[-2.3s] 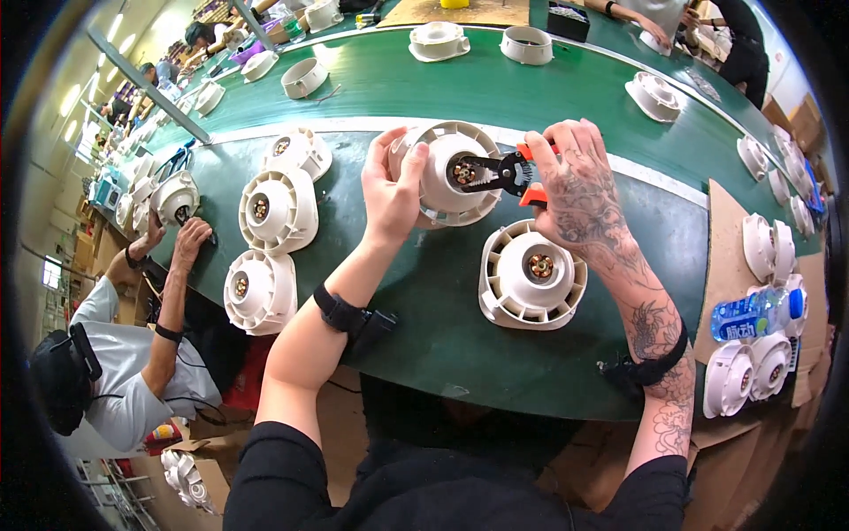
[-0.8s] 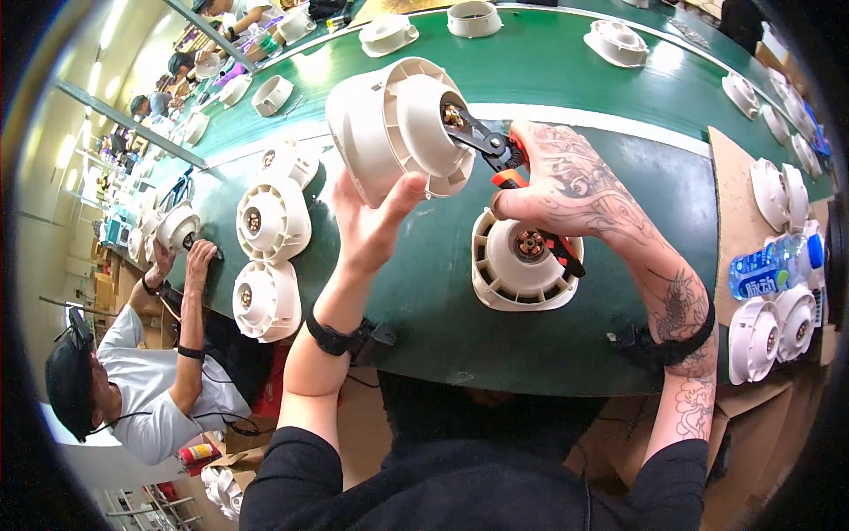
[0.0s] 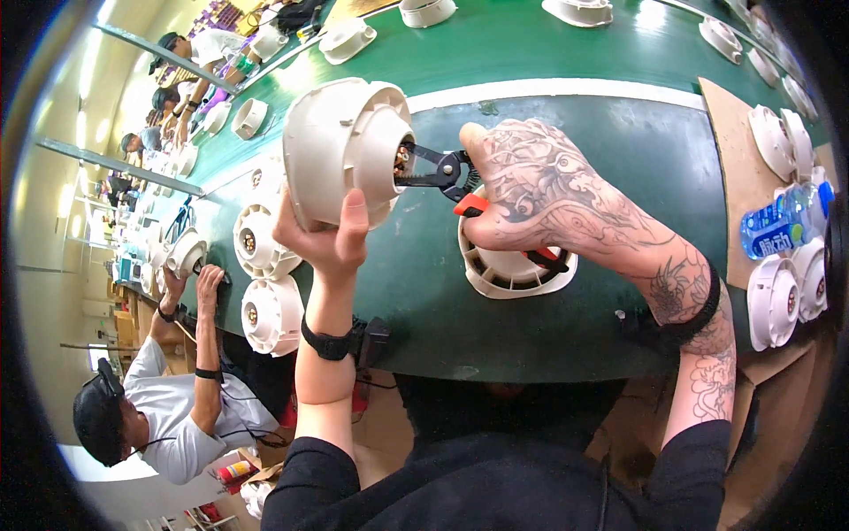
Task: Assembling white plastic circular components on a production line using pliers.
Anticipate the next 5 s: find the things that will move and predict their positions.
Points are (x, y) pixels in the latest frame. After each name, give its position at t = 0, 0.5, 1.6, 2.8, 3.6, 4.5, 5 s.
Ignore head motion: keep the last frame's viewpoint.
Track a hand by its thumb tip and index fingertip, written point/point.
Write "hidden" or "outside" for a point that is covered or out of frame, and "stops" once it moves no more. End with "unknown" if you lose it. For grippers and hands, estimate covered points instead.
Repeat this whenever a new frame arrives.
orange-handled pliers: (455, 175) (478, 169) (574, 154) (473, 155) (483, 161) (472, 169) (455, 176)
white round plastic housing: (349, 151) (407, 161) (341, 138) stops
white round plastic housing: (517, 262) (517, 262) (517, 262) (361, 154) (398, 159) (383, 176) (391, 178)
left hand: (354, 191)/(325, 157) (378, 149)/(378, 144) (447, 210)/(432, 148) (375, 145)/(379, 114) (375, 136)/(366, 127) (379, 143)/(352, 124) (379, 139)/(354, 129)
right hand: (486, 211)/(500, 174) (511, 201)/(513, 157) (584, 210)/(601, 146) (472, 187)/(468, 173) (497, 190)/(503, 143) (501, 190)/(492, 150) (488, 192)/(484, 158)

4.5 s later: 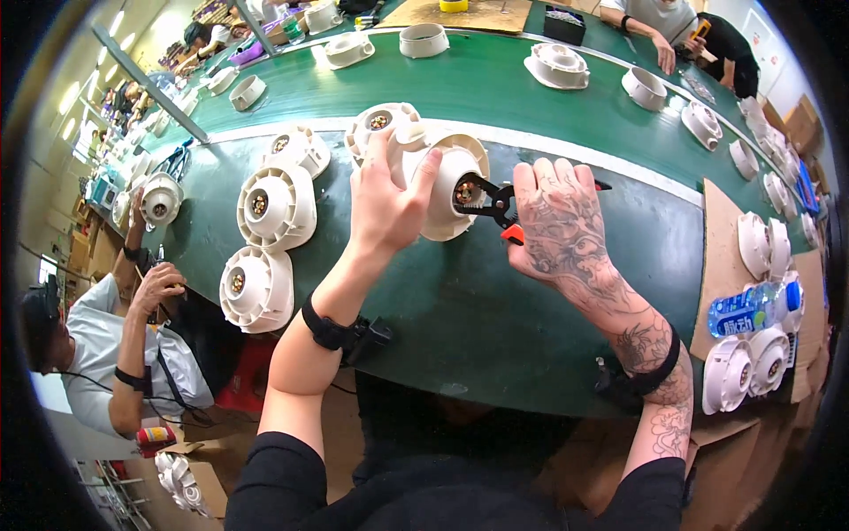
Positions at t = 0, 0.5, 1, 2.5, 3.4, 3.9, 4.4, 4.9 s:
orange-handled pliers: (504, 204) (487, 206) (488, 204) (502, 212) (519, 198) (499, 211) (504, 234) (492, 222)
white round plastic housing: (446, 186) (438, 186) (438, 174) (441, 174) (478, 106) (442, 136) (427, 141) (440, 123)
left hand: (436, 154)/(410, 127) (436, 151)/(409, 133) (446, 151)/(415, 124) (472, 151)/(429, 130) (506, 146)/(447, 82) (466, 191)/(400, 111) (435, 206)/(336, 113) (457, 135)/(389, 115)
right hand: (523, 230)/(529, 193) (511, 229)/(519, 198) (502, 245)/(513, 211) (514, 244)/(530, 209) (501, 231)/(531, 216) (489, 254)/(521, 227) (484, 274)/(495, 244) (491, 245)/(496, 248)

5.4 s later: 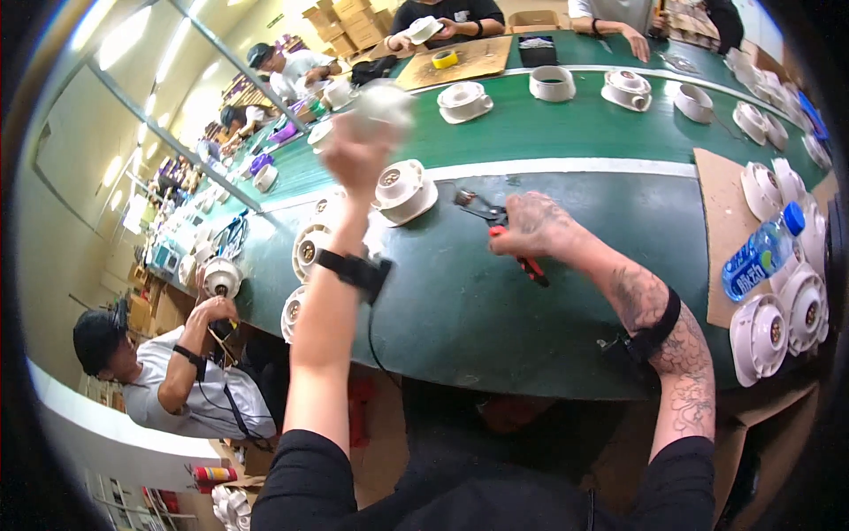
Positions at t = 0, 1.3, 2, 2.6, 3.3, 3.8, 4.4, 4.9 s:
orange-handled pliers: (496, 218) (579, 175) (596, 229) (598, 247) (597, 267) (589, 199) (535, 157) (534, 160)
white round plastic housing: (375, 117) (432, 132) stops
white round plastic housing: (626, 89) (626, 89) (626, 89) (626, 89) (626, 89) (626, 89) (626, 89) (563, 101)
left hand: (395, 122)/(361, 119) (511, 236)/(517, 237) (448, 315)/(446, 305) (457, 406)/(457, 402) (447, 408)/(446, 404) (553, 242)/(549, 241) (538, 177)/(547, 189) (539, 176)/(548, 186)
right hand: (499, 237)/(512, 235) (584, 156)/(598, 159) (587, 209)/(602, 216) (596, 228)/(608, 237) (593, 253)/(604, 259) (594, 202)/(604, 205) (567, 130)/(570, 129) (577, 115)/(576, 101)

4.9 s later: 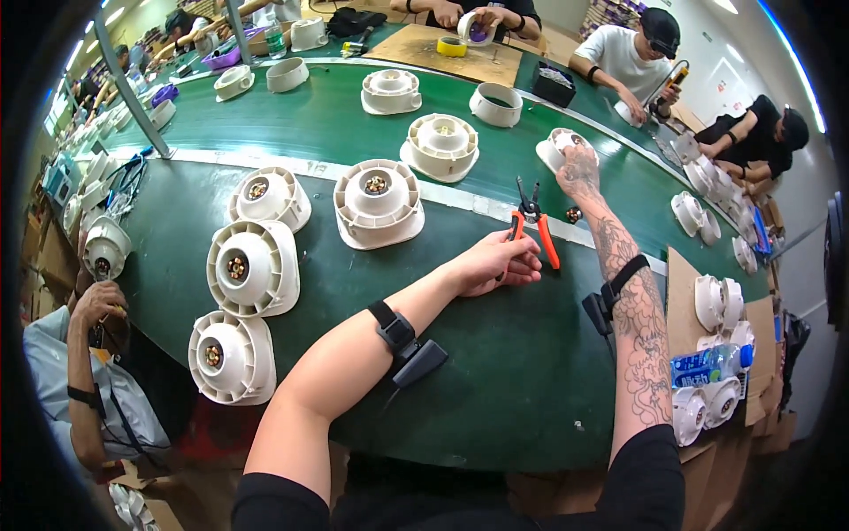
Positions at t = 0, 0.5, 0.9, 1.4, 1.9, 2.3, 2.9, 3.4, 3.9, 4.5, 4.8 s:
orange-handled pliers: (531, 215) (548, 237) (561, 254) (576, 276) (627, 252) (699, 214) (603, 107) (662, 165) (433, 360) (471, 326) (490, 318)
white round plastic housing: (562, 149) (531, 216) (546, 242) (542, 252) (543, 275) (544, 282) stops
left hand: (534, 237)/(537, 249) (517, 227)/(536, 238) (508, 205)/(537, 223) (533, 247)/(539, 219) (531, 246)/(539, 241) (596, 374)/(594, 327) (601, 405)/(609, 381) (571, 265)/(574, 248) (456, 133)/(454, 146) (535, 200)/(529, 192) (509, 160)/(506, 161)
right hand: (567, 166)/(570, 151) (570, 262)/(564, 248) (572, 289)/(567, 276) (598, 266)/(599, 252) (638, 255)/(621, 272) (703, 226)/(680, 244) (580, 124)/(587, 143) (651, 177)/(630, 185) (439, 425)/(404, 365) (456, 388)/(430, 302) (476, 367)/(472, 289)

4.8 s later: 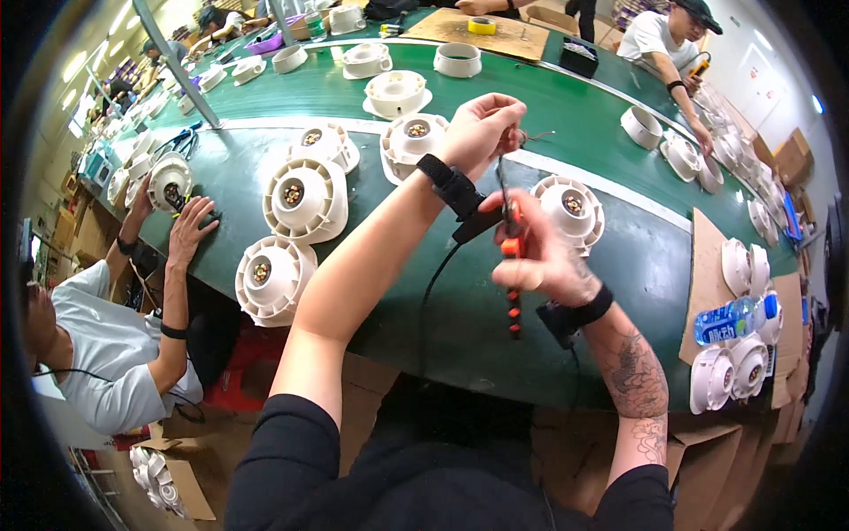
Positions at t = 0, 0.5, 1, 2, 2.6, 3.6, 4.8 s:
orange-handled pliers: (511, 232) (628, 204) (612, 212) (575, 215) (562, 209) (553, 222) (629, 193)
white round plastic housing: (568, 214) (568, 214) (565, 216) (513, 170) (518, 171) (544, 178) (537, 214)
left hand: (523, 106)/(522, 109) (521, 192)/(514, 191) (544, 199)/(534, 185) (509, 137)/(501, 127) (514, 140)/(506, 128) (541, 173)/(535, 145) (536, 224)/(562, 189)
right hand: (497, 270)/(494, 208) (642, 192)/(619, 193) (619, 215)/(611, 219) (581, 245)/(579, 223) (574, 237)/(584, 204) (557, 253)/(577, 232) (639, 195)/(617, 208)

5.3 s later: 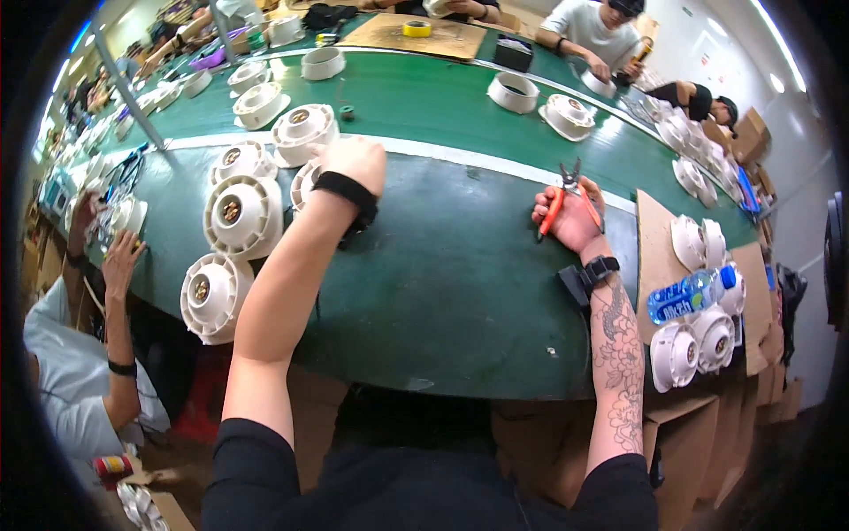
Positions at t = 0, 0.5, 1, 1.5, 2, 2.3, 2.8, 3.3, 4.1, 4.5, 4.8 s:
orange-handled pliers: (569, 189) (573, 190) (577, 193) (572, 176) (548, 149) (545, 141) (546, 146) (532, 179) (502, 213) (490, 250) (507, 214)
white round plastic housing: (316, 189) (323, 208) stops
white round plastic housing: (568, 117) (568, 117) (568, 117) (568, 117) (568, 117) (568, 117) (550, 111) (502, 155) (479, 177) (487, 180) (472, 180)
left hand: (367, 177)/(364, 169) (367, 152)/(329, 143) (486, 212)/(466, 200) (511, 228)/(504, 228) (510, 232)/(504, 234) (506, 231)/(500, 234) (513, 229)/(506, 232) (477, 154)/(487, 161) (471, 172)/(467, 157) (478, 172)/(472, 164) (457, 174)/(452, 154)
right hand: (586, 176)/(556, 194) (590, 175)/(558, 193) (596, 177)/(567, 197) (568, 164)/(563, 176) (535, 147)/(552, 131) (538, 147)/(555, 125) (533, 145)/(550, 129) (517, 199)/(515, 164) (515, 238)/(521, 221) (497, 289)/(495, 249) (504, 257)/(503, 207)

